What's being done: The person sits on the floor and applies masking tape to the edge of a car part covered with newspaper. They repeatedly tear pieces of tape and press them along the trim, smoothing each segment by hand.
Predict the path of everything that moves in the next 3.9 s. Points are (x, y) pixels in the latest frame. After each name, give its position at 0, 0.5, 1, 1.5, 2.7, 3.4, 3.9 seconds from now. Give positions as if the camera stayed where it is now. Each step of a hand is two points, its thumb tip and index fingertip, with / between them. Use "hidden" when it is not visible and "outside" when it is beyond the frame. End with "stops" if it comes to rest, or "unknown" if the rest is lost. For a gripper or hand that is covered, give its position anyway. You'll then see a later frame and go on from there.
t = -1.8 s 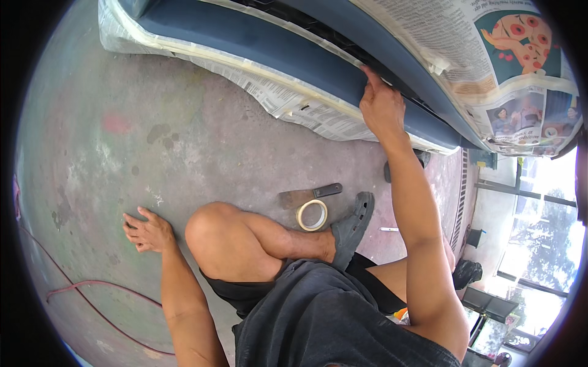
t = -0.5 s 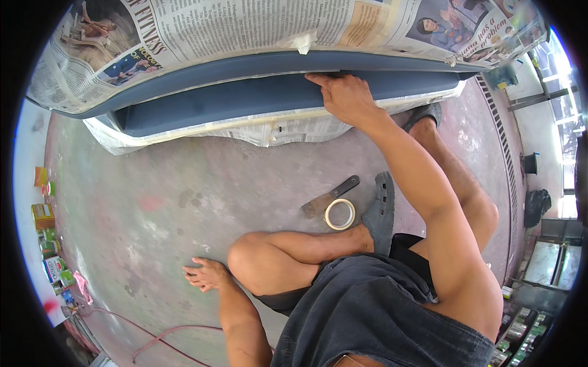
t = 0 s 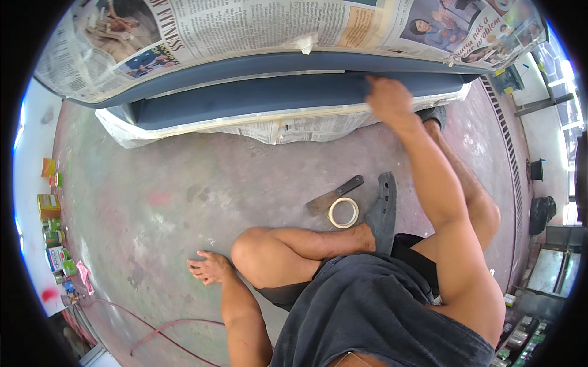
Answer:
roll of masking tape: (344, 213) (344, 213) (344, 213) (344, 213) (337, 210) (382, 185) (401, 189)
left hand: (198, 253)/(188, 262) (197, 268)/(186, 275) (267, 296)/(276, 286) (281, 189)/(259, 173) (291, 195)/(283, 192) (332, 196)/(320, 175) (378, 189)/(370, 180)
right hand: (377, 93)/(368, 82) (440, 148)/(446, 152) (448, 176)/(450, 177) (447, 182)/(448, 182) (329, 225)/(328, 215) (381, 197)/(376, 184) (390, 201)/(385, 187)

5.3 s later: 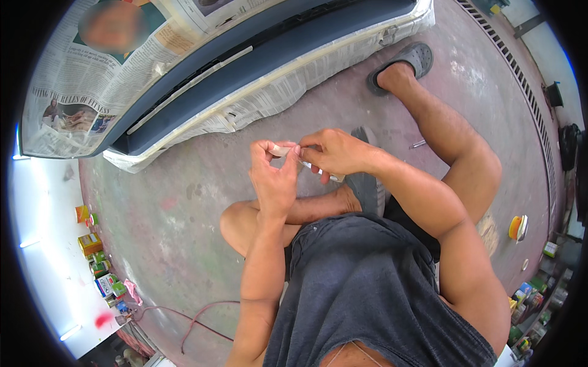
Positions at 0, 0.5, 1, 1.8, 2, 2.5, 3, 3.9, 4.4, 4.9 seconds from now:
roll of masking tape: (329, 172) (318, 149) (329, 174) stops
short strip of masking tape: (283, 150) (246, 145) (248, 120) (264, 106) (265, 106) (276, 107) (272, 69) hidden hidden hidden
left hand: (295, 148)/(275, 146) (259, 137)/(245, 138) (244, 126)/(235, 120) (257, 115)/(249, 105) (255, 121)/(254, 110) (266, 126)/(255, 109) (261, 80)/(259, 76) (251, 60)/(251, 55) stops
right hand: (305, 155)/(303, 159) (311, 171)/(312, 168) (306, 160)/(298, 148) (282, 103)/(282, 101) (283, 98)/(285, 96) (294, 90)/(298, 93) (289, 60)/(288, 61) (285, 50)/(277, 47) (285, 49)/(280, 44) (286, 47)/(279, 43)

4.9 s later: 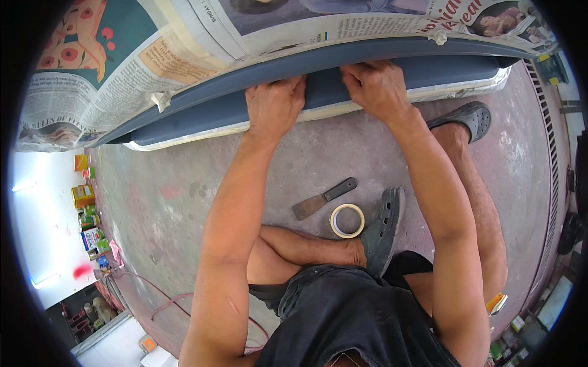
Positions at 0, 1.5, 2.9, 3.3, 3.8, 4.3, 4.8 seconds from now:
left hand: (304, 73)/(302, 70) (298, 74)/(296, 65) (306, 74)/(305, 63) (306, 72)/(303, 61) (307, 69)/(299, 60) (310, 64)/(296, 54) (294, 85)/(292, 71)
right hand: (347, 72)/(342, 63) (348, 72)/(342, 66) (338, 71)/(340, 60) (341, 66)/(345, 61) (345, 60)/(348, 57) (333, 61)/(340, 58) (348, 73)/(338, 63)

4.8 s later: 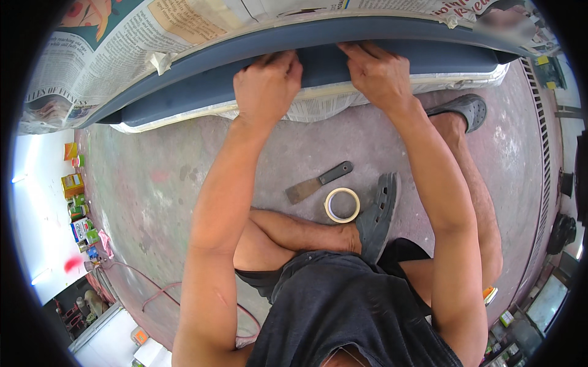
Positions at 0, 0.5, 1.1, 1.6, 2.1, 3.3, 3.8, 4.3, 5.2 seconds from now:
left hand: (296, 63)/(294, 49) (307, 64)/(305, 51) (306, 64)/(308, 44) (225, 133)/(219, 114) (230, 199)/(218, 189) stops
right hand: (351, 55)/(342, 44) (339, 54)/(324, 41) (343, 54)/(327, 44) (332, 52)/(317, 42) (327, 46)/(321, 38) (348, 52)/(333, 40) (335, 49)/(319, 38) (336, 56)/(324, 42) (327, 50)/(332, 46)

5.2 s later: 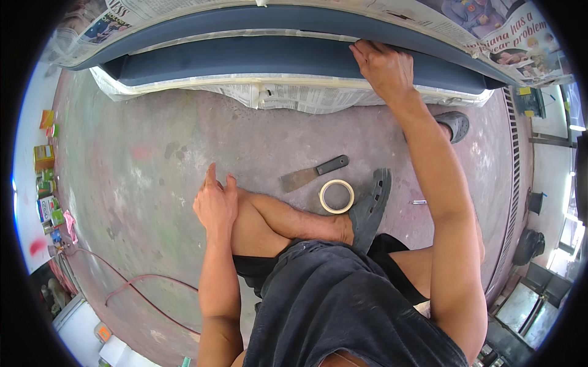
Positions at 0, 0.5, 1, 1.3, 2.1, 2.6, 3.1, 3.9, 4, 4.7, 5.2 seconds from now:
right hand: (353, 49)/(358, 48) (331, 33)/(333, 15) (380, 60)/(371, 44) (371, 54)/(356, 40) (370, 44)/(385, 44) (346, 37)/(355, 32) (381, 54)/(387, 50) (380, 44)/(375, 35) (386, 46)/(380, 36) (392, 57)/(380, 44) (372, 54)/(366, 43)

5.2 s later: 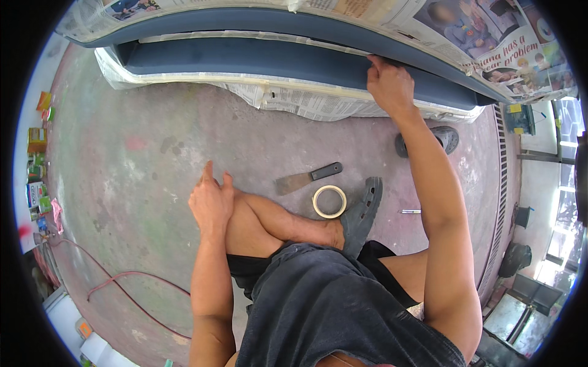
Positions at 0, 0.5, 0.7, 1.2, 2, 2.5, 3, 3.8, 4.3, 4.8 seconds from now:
roll of masking tape: (330, 202) (330, 202) (330, 202) (330, 202) (330, 202) (330, 202) (331, 202) (379, 192) (388, 182) (390, 187)
left hand: (224, 175)/(208, 164) (224, 176)/(208, 165) (224, 173)/(209, 162) (226, 177)/(212, 165) (198, 238)/(200, 227) (310, 194)/(293, 188) (312, 194)/(304, 184) (351, 170)/(338, 165) (356, 169)/(357, 149) (359, 171)/(357, 164)
right hand: (373, 67)/(368, 56) (350, 67)/(350, 57) (335, 64)/(331, 49) (444, 144)/(449, 145) (421, 161)/(433, 167) (423, 169)/(430, 170) (425, 175)/(431, 164) (354, 205)/(357, 191) (368, 196)/(373, 181) (369, 198)/(371, 186)

